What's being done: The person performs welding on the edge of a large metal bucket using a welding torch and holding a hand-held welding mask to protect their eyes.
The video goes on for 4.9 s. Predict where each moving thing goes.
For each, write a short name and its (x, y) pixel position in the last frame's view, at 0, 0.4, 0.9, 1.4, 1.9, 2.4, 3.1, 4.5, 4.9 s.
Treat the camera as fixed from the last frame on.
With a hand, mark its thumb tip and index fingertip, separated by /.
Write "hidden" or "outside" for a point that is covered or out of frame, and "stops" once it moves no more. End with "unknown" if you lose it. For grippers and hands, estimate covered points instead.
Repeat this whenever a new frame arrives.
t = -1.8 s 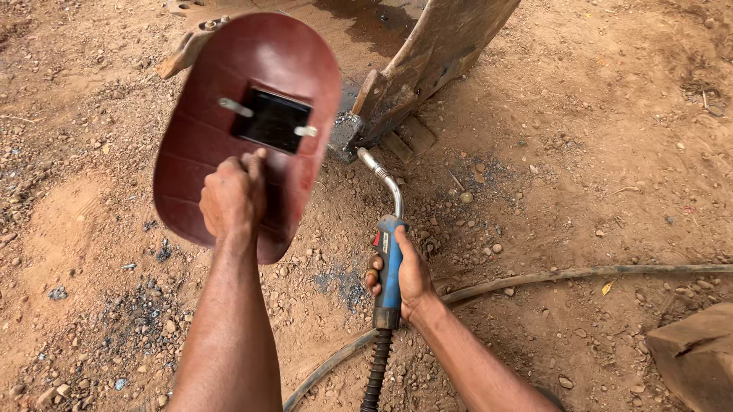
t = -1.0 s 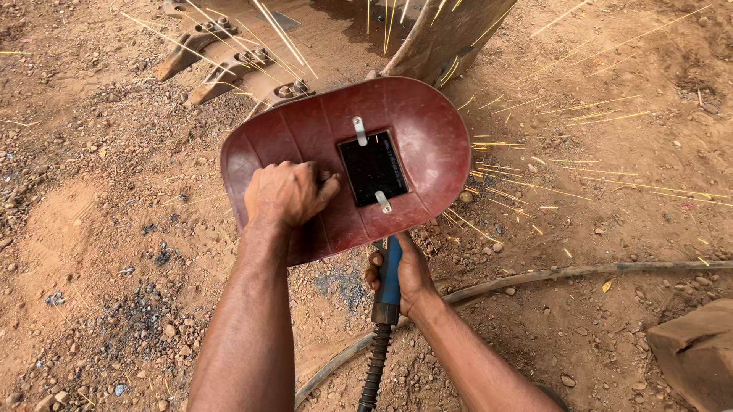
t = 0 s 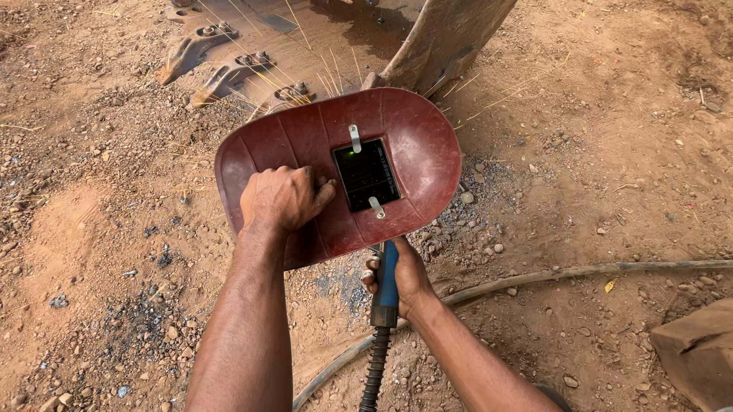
red hand-held welding mask: (338, 177) (330, 163) (172, 130) (192, 121) (262, 118) (290, 120) (359, 162) (239, 111) (318, 139)
blue welding torch: (387, 267) (389, 264) (390, 256) (382, 251) (382, 246) (378, 250) (376, 252) stops
left hand: (335, 186)/(308, 198) (328, 175)/(301, 182) (191, 149)/(202, 180) (211, 141)/(210, 176) (275, 139)/(259, 165) (296, 140)/(276, 152) (360, 175)/(330, 180) (252, 135)/(245, 170) (316, 147)/(294, 159)
right hand: (396, 229)/(376, 248) (400, 228)/(371, 244) (409, 225)/(381, 240) (401, 219)/(375, 232) (407, 216)/(372, 227) (400, 215)/(366, 233) (396, 214)/(371, 239) (397, 219)/(362, 234) (396, 217)/(360, 234)

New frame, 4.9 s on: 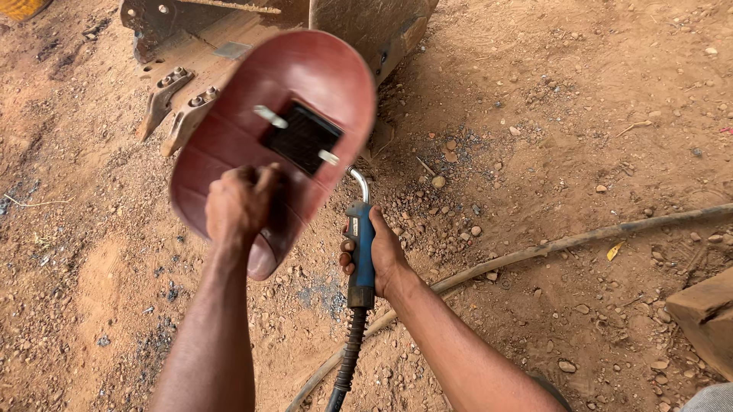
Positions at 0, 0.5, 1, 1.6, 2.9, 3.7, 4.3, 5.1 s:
red hand-held welding mask: (275, 151) (313, 162) (305, 166) (201, 162) (321, 165) (263, 161) (215, 161) (298, 167)
left hand: (269, 161)/(261, 175) (313, 173)/(293, 183) (307, 177)/(286, 190) (221, 174)/(223, 208) (325, 175)/(303, 184) (273, 170)/(258, 195) (229, 178)/(217, 200) (296, 179)/(278, 186)
right hand: (379, 205)/(346, 230) (379, 205)/(356, 231) (383, 206)/(354, 229) (382, 207)/(348, 230) (389, 206)/(369, 230) (387, 206)/(352, 228) stops

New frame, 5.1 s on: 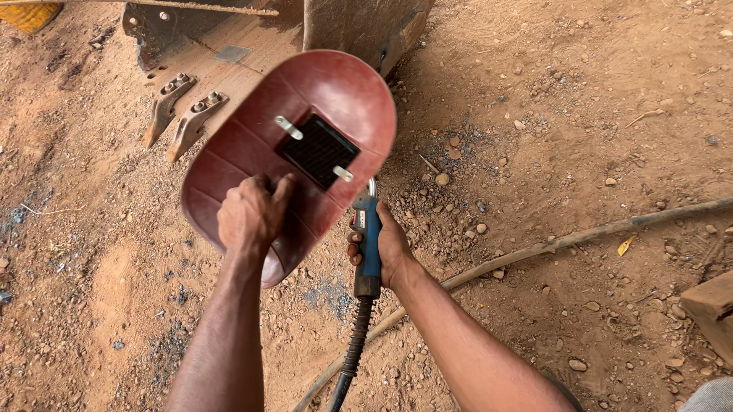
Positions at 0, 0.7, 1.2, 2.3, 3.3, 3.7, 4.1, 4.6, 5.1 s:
red hand-held welding mask: (290, 165) (294, 169) (225, 147) (273, 151) (312, 162) (307, 164) (240, 132) (211, 139) (318, 160)
left hand: (288, 176)/(271, 184) (297, 180)/(279, 192) (238, 168)/(235, 191) (277, 169)/(264, 189) (311, 175)/(292, 184) (309, 177)/(288, 188) (250, 156)/(253, 178) (226, 162)/(234, 202) (314, 172)/(292, 183)

